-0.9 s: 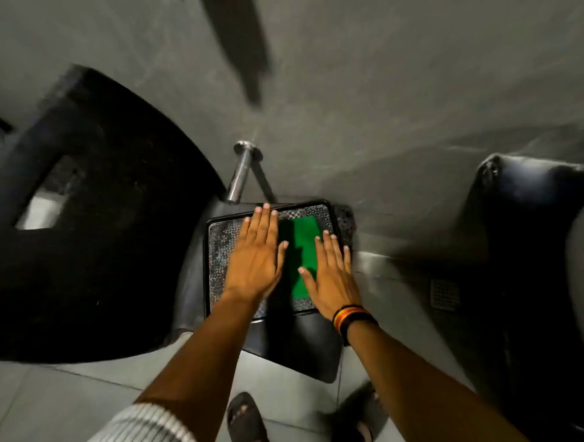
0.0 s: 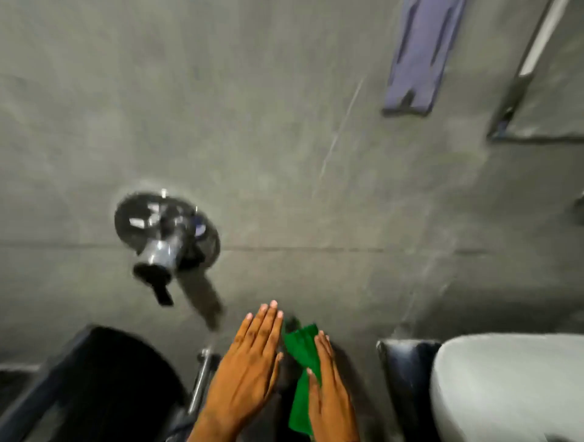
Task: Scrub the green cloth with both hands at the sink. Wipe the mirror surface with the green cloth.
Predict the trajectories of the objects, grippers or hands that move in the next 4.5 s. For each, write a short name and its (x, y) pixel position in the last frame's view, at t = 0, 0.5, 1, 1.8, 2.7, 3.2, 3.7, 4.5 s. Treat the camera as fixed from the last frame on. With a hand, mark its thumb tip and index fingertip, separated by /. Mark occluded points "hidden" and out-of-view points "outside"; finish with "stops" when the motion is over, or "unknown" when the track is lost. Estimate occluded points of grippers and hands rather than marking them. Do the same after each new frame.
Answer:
green cloth: (304, 375) outside (548, 80) hidden outside outside outside outside
left hand: (275, 354)/(270, 322) outside outside outside outside outside outside outside
right hand: (311, 368)/(318, 335) outside (534, 68)/outside unknown

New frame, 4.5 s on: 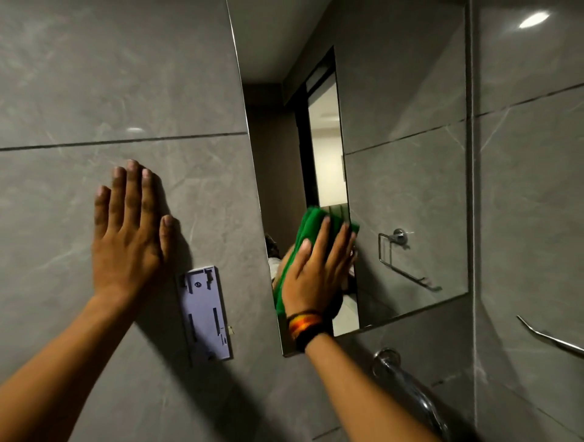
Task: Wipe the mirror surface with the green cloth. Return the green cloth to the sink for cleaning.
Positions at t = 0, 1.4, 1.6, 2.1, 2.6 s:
green cloth: (306, 258) (332, 303) (227, 263) (107, 349) outside
left hand: (163, 216)/(136, 170) (152, 234)/(128, 184) (87, 256)/(59, 192) outside outside
right hand: (308, 244)/(328, 222) (344, 298)/(351, 271) (234, 255)/(231, 208) (110, 333)/(105, 280) outside

